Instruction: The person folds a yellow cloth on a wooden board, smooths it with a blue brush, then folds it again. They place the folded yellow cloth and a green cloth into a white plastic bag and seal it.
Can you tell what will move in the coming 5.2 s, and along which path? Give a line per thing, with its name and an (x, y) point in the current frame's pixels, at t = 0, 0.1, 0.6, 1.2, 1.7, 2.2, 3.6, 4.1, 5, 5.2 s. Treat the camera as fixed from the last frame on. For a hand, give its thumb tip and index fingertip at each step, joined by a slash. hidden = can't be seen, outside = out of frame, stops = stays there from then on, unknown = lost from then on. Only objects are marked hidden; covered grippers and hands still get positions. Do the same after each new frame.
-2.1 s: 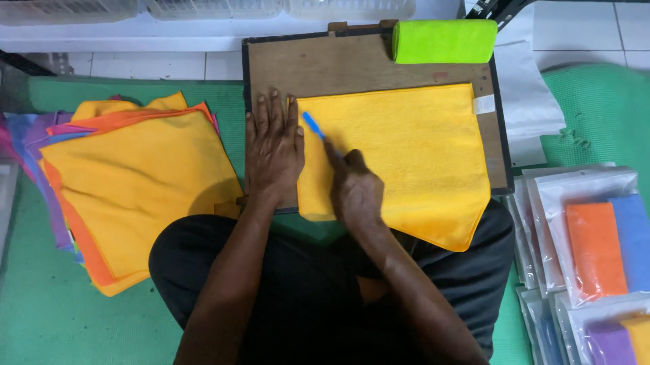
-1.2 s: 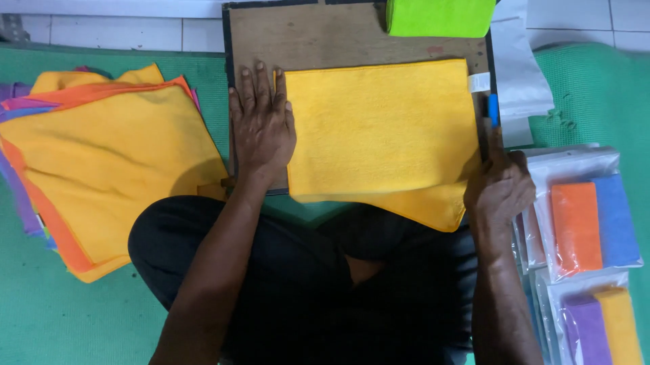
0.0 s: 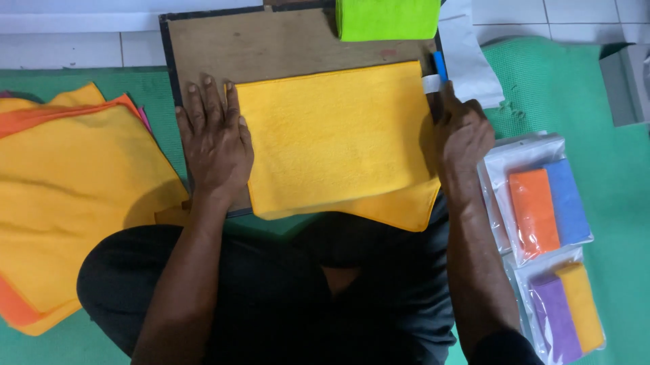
yellow cloth: (337, 145) (337, 145) (337, 146) (344, 122) (344, 122) (344, 122) (344, 122) (343, 117) (360, 113) (360, 113)
blue brush: (447, 89) (461, 66) (424, 53) (373, 52) (457, 115) (386, 116) (474, 128) (424, 45) (301, 132) (414, 121)
left hand: (241, 119)/(230, 84) (241, 121)/(228, 86) (226, 94)/(230, 94) (253, 89)/(248, 52) (265, 130)/(256, 92) (261, 130)/(255, 91) (260, 125)/(252, 89) (244, 43)/(237, 32) (276, 136)/(268, 98) (274, 136)/(269, 99)
right hand: (451, 102)/(449, 84) (456, 92)/(463, 64) (426, 73)/(431, 77) (380, 80)/(378, 56) (447, 133)/(445, 108) (391, 138)/(389, 123) (468, 148)/(476, 125) (424, 67)/(429, 67) (319, 161)/(307, 130) (420, 150)/(413, 136)

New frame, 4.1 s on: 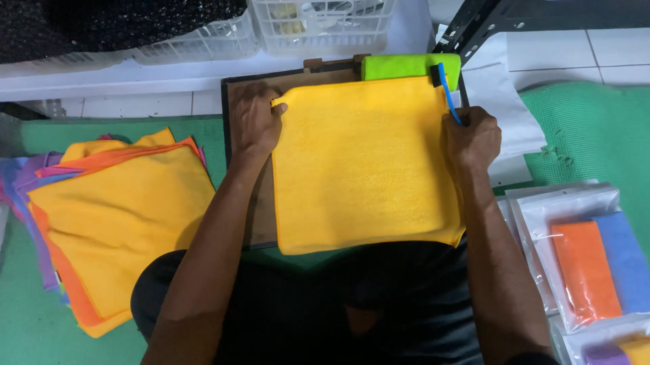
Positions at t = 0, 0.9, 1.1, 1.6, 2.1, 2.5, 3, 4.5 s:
yellow cloth: (368, 164) (372, 144) stops
blue brush: (449, 99) (327, 177) (438, 170) (373, 184) (351, 193) (471, 202) (531, 217) (386, 178)
left hand: (284, 99)/(279, 90) (305, 180)/(300, 146) (303, 179)/(301, 147) (299, 180)/(299, 148) (304, 180)/(302, 146) (303, 179)/(300, 145) (305, 180)/(297, 148) (302, 194)/(297, 163)
right hand: (449, 119)/(454, 119) (343, 204)/(333, 175) (444, 198)/(437, 184) (390, 218)/(383, 193) (369, 223)/(359, 198) (465, 231)/(457, 232) (528, 237)/(531, 213) (415, 208)/(408, 198)

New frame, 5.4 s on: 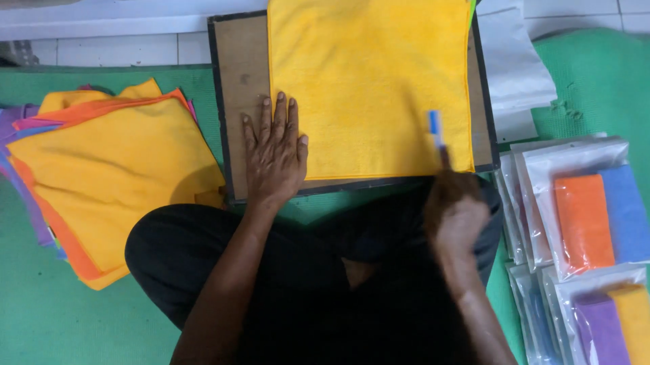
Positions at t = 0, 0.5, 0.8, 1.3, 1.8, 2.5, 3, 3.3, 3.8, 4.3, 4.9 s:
yellow cloth: (371, 83) (371, 83) (371, 83) (371, 83) (371, 83) (371, 83) (371, 83) (371, 83) (360, 101) (357, 104) (349, 143)
blue brush: (442, 150) (511, 178) (389, 175) (419, 164) (305, 67) (295, 42) (279, 98) (276, 19) (474, 119) (457, 118) (460, 128)
left hand: (303, 139)/(294, 103) (302, 138)/(295, 102) (298, 137)/(292, 101) (304, 190)/(288, 150) (286, 198)/(284, 167) (283, 193)/(278, 163) (278, 191)/(274, 160) (273, 184)/(272, 163) (289, 184)/(289, 169) (278, 182)/(281, 187) (254, 231)/(270, 220)
right hand: (440, 182)/(431, 180) (497, 201)/(486, 207) (404, 203)/(396, 176) (440, 187)/(430, 164) (330, 76)/(304, 67) (322, 57)/(294, 40) (310, 98)/(282, 89) (303, 46)/(279, 20) (476, 130)/(480, 129) (454, 134)/(468, 120) (460, 213)/(461, 197)

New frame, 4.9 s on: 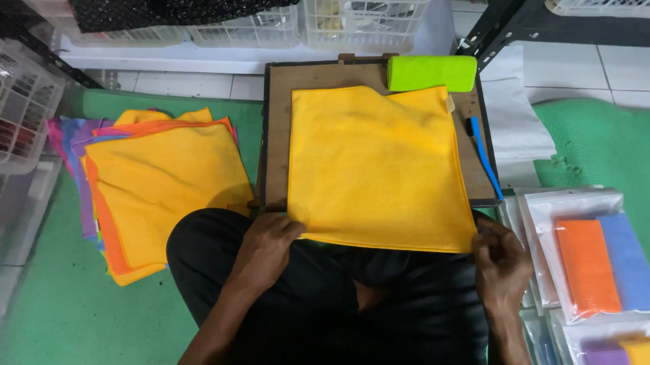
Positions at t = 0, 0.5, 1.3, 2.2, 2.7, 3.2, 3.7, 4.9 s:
yellow cloth: (376, 168) (374, 179) (374, 158) (371, 148) stops
left hand: (286, 238)/(301, 229) (290, 247)/(300, 243) (301, 173)/(299, 177) (290, 114)/(291, 112) (292, 113)/(296, 107) (292, 112)/(296, 104) (291, 113)/(289, 107) (295, 112)/(297, 110)
right hand: (482, 237)/(482, 223) (477, 250)/(472, 243) (482, 215)/(489, 196) (455, 114)/(462, 112) (448, 112)/(456, 113) (445, 110)/(449, 100) (446, 113)/(456, 108) (445, 108)/(456, 83)

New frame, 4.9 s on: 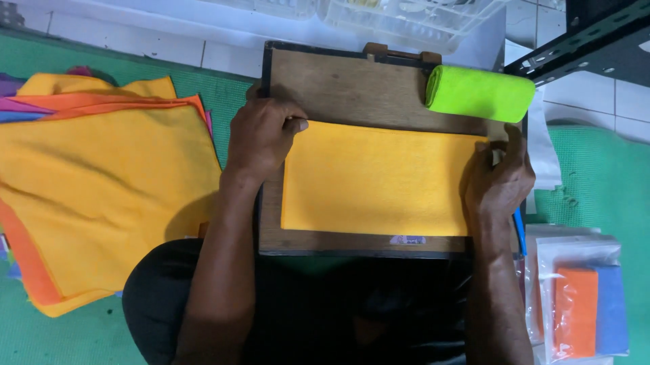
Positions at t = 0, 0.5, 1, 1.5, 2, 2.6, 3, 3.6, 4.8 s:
blue brush: (518, 218) (518, 218) (518, 218) (528, 220) (353, 203) (316, 181) (493, 206) (536, 257) (480, 178)
left hand: (300, 126)/(302, 122) (391, 188)/(397, 153) (337, 180)/(324, 134) (304, 185)/(301, 148) (307, 177)/(298, 139) (309, 177)/(292, 139) (310, 177)/(298, 138) (312, 176)/(298, 135) (305, 176)/(296, 134)
right hand: (485, 151)/(509, 127) (363, 217)/(389, 178) (440, 243)/(483, 200) (515, 237)/(512, 233) (366, 219)/(360, 200) (328, 197)/(321, 168) (484, 221)/(490, 194) (514, 262)/(512, 247) (475, 195)/(475, 175)

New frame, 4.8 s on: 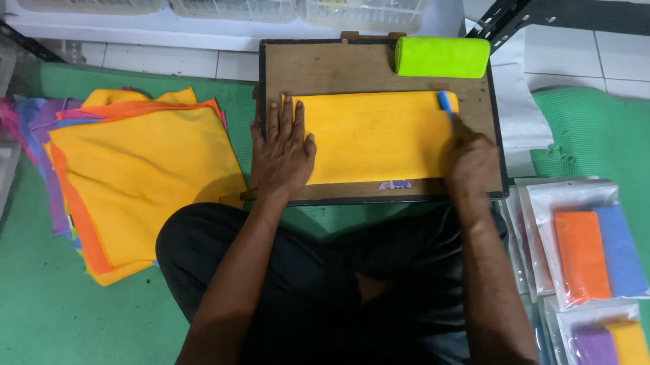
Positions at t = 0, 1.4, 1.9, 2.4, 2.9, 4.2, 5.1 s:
yellow cloth: (373, 137) (373, 137) (373, 137) (373, 137) (371, 134) (323, 125) (330, 131)
blue brush: (455, 122) (316, 150) (506, 143) (495, 140) stops
left hand: (309, 137)/(299, 106) (292, 135)/(288, 105) (298, 135)/(295, 105) (336, 153)/(333, 126) (348, 134)/(353, 122) (291, 123)/(296, 123) (289, 129)/(278, 106)
right hand: (455, 139)/(452, 123) (327, 172)/(318, 140) (501, 161)/(512, 138) (487, 148)/(501, 133) (450, 153)/(464, 153) (341, 165)/(324, 145) (330, 176)/(330, 141)

